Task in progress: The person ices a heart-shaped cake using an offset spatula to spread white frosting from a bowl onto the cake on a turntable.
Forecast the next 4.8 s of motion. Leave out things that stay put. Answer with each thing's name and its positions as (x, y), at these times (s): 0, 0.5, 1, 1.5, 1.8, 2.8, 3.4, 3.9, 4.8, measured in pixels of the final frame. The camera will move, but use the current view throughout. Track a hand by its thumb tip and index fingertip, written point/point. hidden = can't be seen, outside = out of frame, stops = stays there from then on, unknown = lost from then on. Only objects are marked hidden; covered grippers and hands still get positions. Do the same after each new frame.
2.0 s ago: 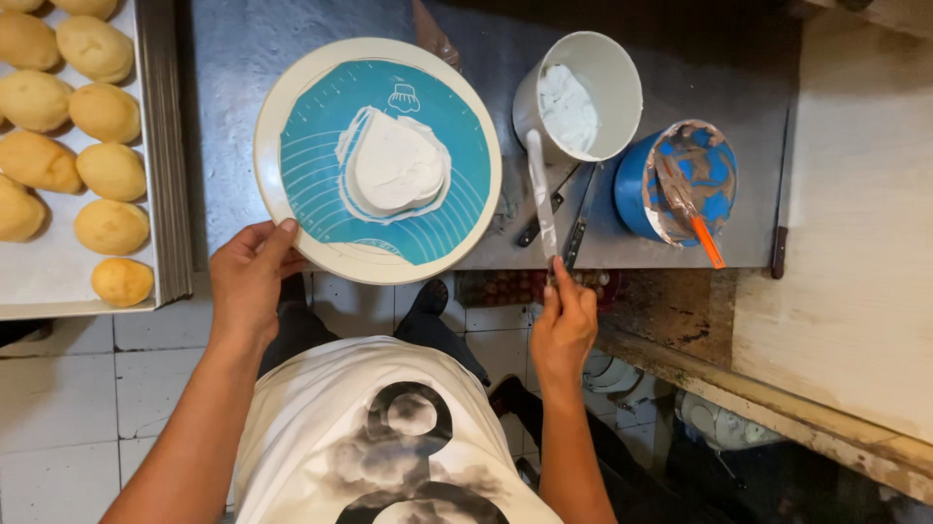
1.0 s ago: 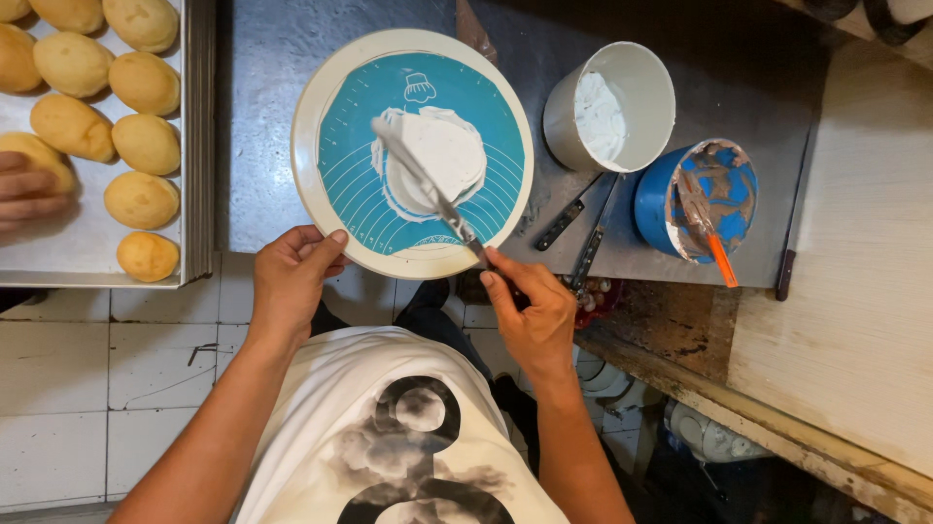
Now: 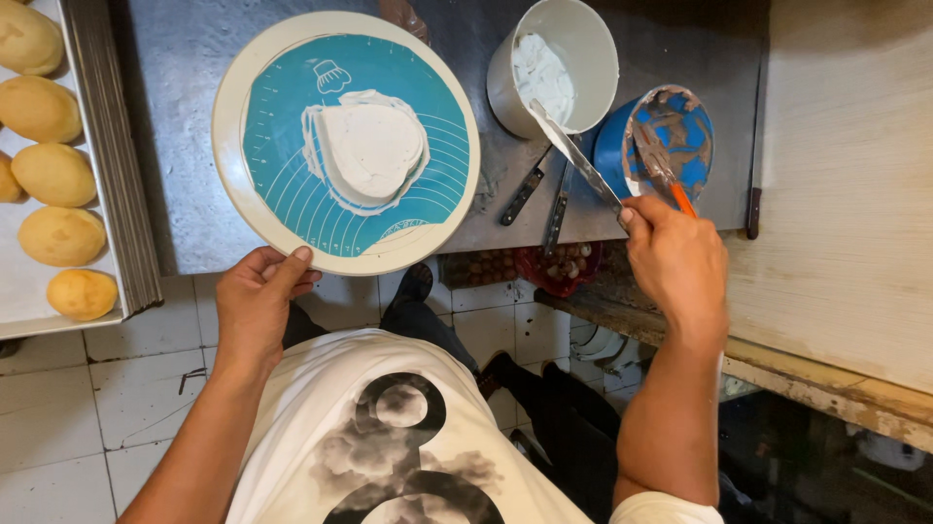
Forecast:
wooden-handled icing spatula: (598, 182) (493, 185) (452, 174) (442, 167) (437, 168) (602, 134) (614, 155) (567, 210) (449, 168)
left hand: (306, 251)/(301, 255) (256, 226)/(264, 231) (279, 240)/(274, 239) (279, 238)/(274, 237) (280, 239)/(275, 238) (287, 244)/(283, 246) (339, 272)/(336, 271) (327, 268)/(320, 266) (299, 251)/(290, 248)
right hand: (632, 215)/(625, 211) (534, 249)/(532, 229) (490, 222)/(487, 202) (482, 219)/(480, 199) (479, 223)/(481, 202) (628, 179)/(622, 168) (659, 162)/(648, 166) (591, 242)/(581, 228) (492, 219)/(488, 197)

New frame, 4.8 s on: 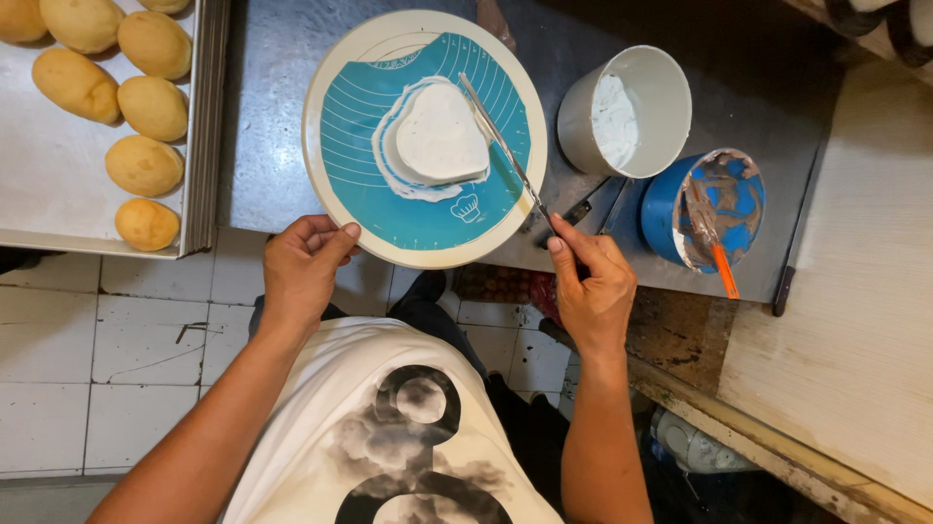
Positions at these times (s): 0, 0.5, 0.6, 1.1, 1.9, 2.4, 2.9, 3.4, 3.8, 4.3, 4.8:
wooden-handled icing spatula: (525, 182) (513, 177) (510, 175) (493, 193) (673, 201) (597, 217) (550, 217) (559, 219) (541, 199) (511, 195) (482, 203)
left hand: (359, 229)/(348, 224) (359, 230)/(350, 227) (359, 230)/(351, 225) (362, 233)/(351, 229) (400, 259)/(394, 260) (345, 220)/(338, 219) (358, 228)/(349, 226) stops
right hand: (555, 239)/(556, 218) (546, 233)/(549, 212) (543, 235)/(547, 212) (525, 244)/(529, 221) (706, 211)/(696, 213) (613, 274)/(617, 253) (598, 256)/(591, 245) (576, 263)/(568, 253) (559, 252)/(567, 234) (534, 251)/(543, 231) (513, 257)/(519, 238)

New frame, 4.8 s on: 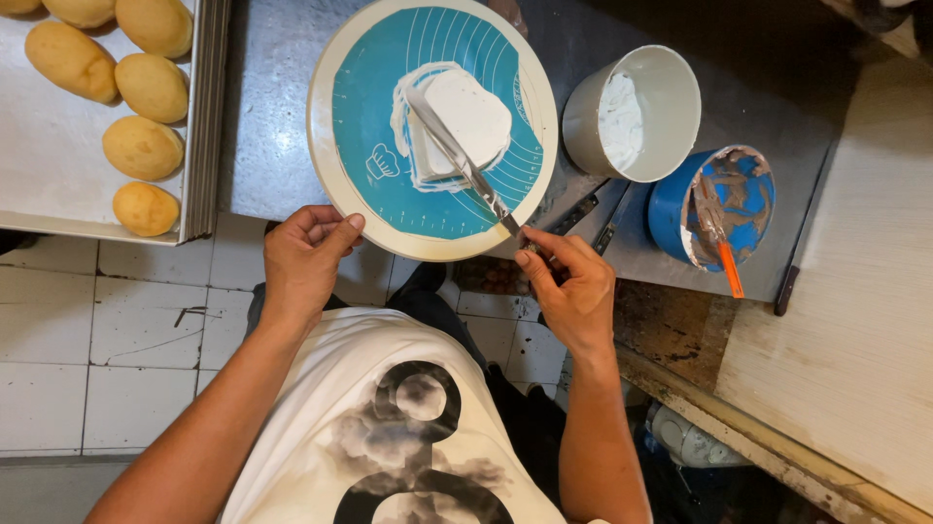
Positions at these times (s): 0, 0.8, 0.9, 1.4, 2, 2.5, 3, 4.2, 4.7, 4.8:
wooden-handled icing spatula: (490, 195) (603, 254) (599, 263) (531, 176) (497, 183) (473, 201) (561, 200) (659, 167) (686, 124) (686, 124)
grey wiping cloth: hidden hidden hidden hidden hidden hidden (553, 209) (556, 213) (560, 236) (557, 226)
left hand: (361, 220)/(350, 215) (388, 239)/(377, 239) (405, 250)/(391, 249) (339, 190)/(333, 192) (357, 216)/(353, 214) (392, 245)/(386, 248) (362, 217)/(362, 225) (526, 228)/(556, 192) (535, 226)/(527, 234) (534, 209)/(520, 216)
right hand: (520, 251)/(527, 231) (595, 306)/(608, 283) (596, 326)/(606, 300) (551, 244)/(558, 220) (524, 243)/(528, 218) (500, 256)/(505, 231) (584, 256)/(577, 239) (688, 192)/(685, 188) (544, 274)/(545, 253) (566, 264)/(569, 259)

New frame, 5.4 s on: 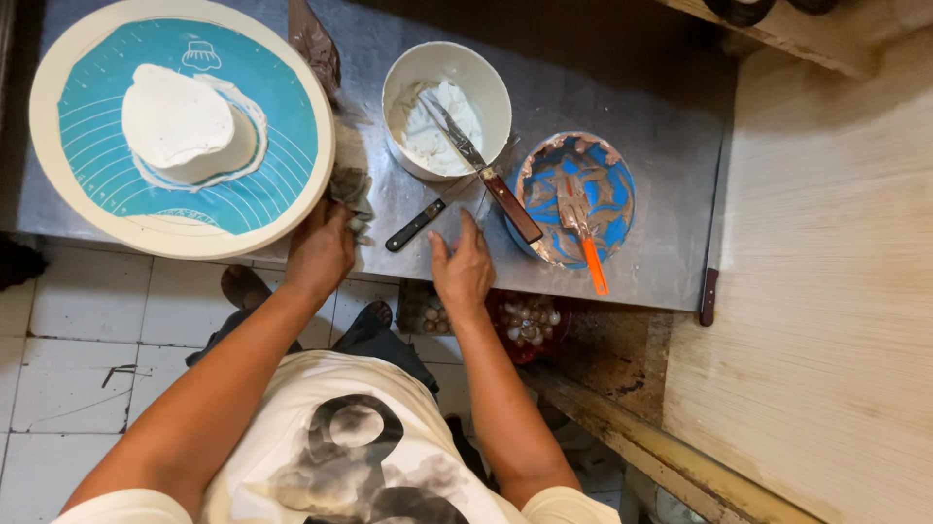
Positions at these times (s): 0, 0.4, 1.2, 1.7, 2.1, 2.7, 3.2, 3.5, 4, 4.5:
black-handled narrow palette knife: (445, 198) (463, 184) (380, 228) (460, 312) (467, 239) (320, 150) (294, 167) (299, 171) (298, 188) (306, 200)
grey wiping cloth: (350, 196) (397, 156) (393, 259) (366, 185) (365, 149) stops
white frosting bowl: (448, 112) (464, 71) (465, 54) stops
left hand: (349, 226)/(351, 209) (414, 193)/(409, 155) (401, 266)/(399, 257) (335, 172)/(319, 160) (250, 253)/(250, 228) (61, 189)/(75, 185) (63, 191)/(74, 188) (70, 208)/(86, 213) (108, 224)/(111, 231) (112, 225)/(119, 234)
right hand: (432, 233)/(462, 208) (439, 238)/(452, 223) (407, 289)/(395, 290) (483, 366)/(477, 365) (462, 307)/(470, 280) (315, 204)/(315, 172) (300, 206)/(294, 180) (305, 214)/(297, 189) (303, 227)/(297, 202) (310, 246)/(306, 224)

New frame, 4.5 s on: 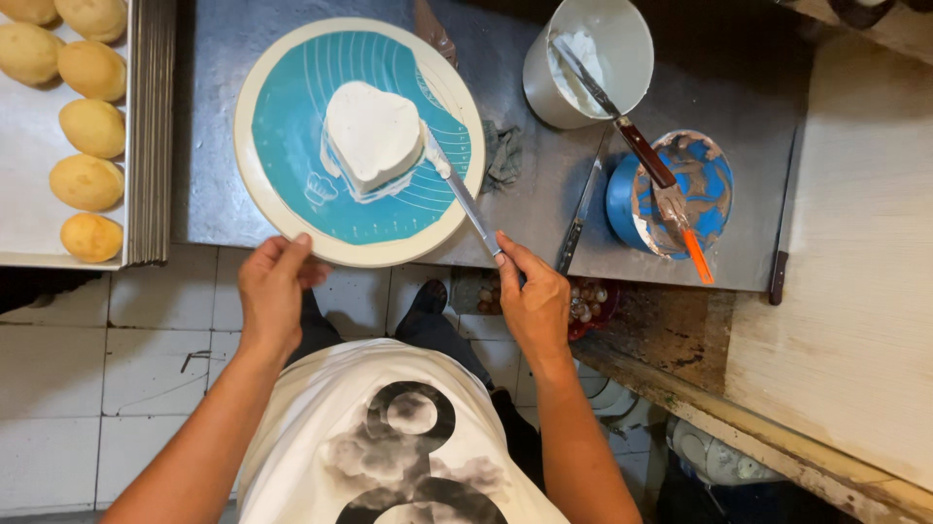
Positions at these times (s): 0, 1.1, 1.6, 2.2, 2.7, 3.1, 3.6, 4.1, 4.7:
black-handled narrow palette knife: (472, 211) (463, 231) (556, 211) (618, 186) (592, 173) (510, 204) (482, 203) (468, 197) (445, 210)
left hand: (303, 239)/(306, 247) (292, 235)/(290, 242) (299, 245)/(301, 250) (352, 289)/(354, 274) (361, 268)/(363, 268) (298, 248)/(298, 249) (300, 246)/(299, 247) (307, 248)/(304, 250) (285, 236)/(284, 236)
right hand: (501, 256)/(495, 237) (497, 281)/(491, 260) (576, 267)/(578, 249) (619, 258)/(621, 228) (609, 222)/(606, 200) (544, 256)/(546, 238) (510, 246)/(519, 227) (500, 245)/(510, 227) (483, 252)/(490, 235)

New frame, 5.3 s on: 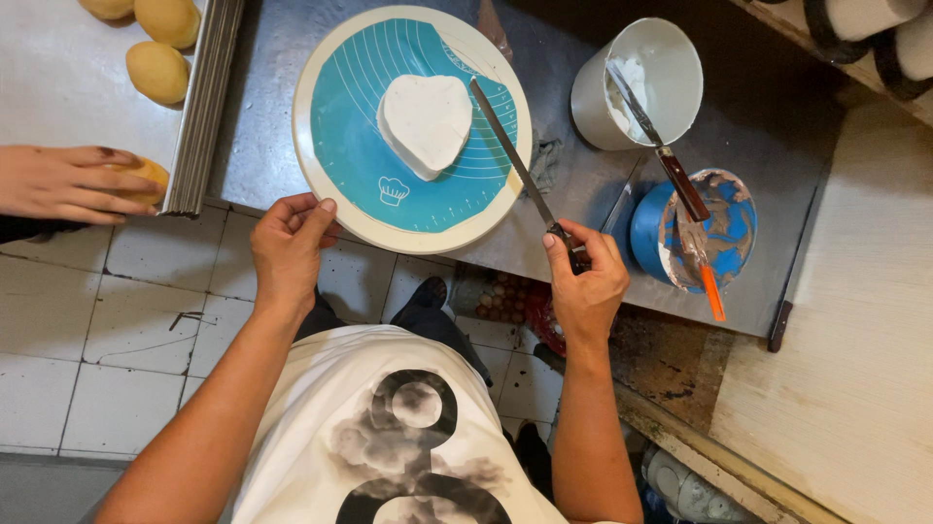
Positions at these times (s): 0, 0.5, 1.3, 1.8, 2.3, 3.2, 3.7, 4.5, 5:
black-handled narrow palette knife: (529, 182) (516, 173) (499, 207) (502, 213) (495, 210) (623, 185) (716, 146) (679, 166) (632, 198)
left hand: (331, 203)/(324, 199) (323, 190)/(315, 186) (386, 248)/(379, 253) (346, 208)/(350, 223) (354, 226)/(354, 234) (365, 284)/(373, 269) (376, 309)/(369, 300) (388, 330)/(385, 336) (332, 327)/(326, 334)
right hand: (549, 234)/(562, 222) (540, 226)/(553, 214) (528, 253)/(540, 241) (530, 256)/(541, 246) (525, 256)/(537, 244) (616, 240)/(623, 215) (687, 195)/(719, 192) (691, 223)/(694, 207) (620, 256)/(631, 232)

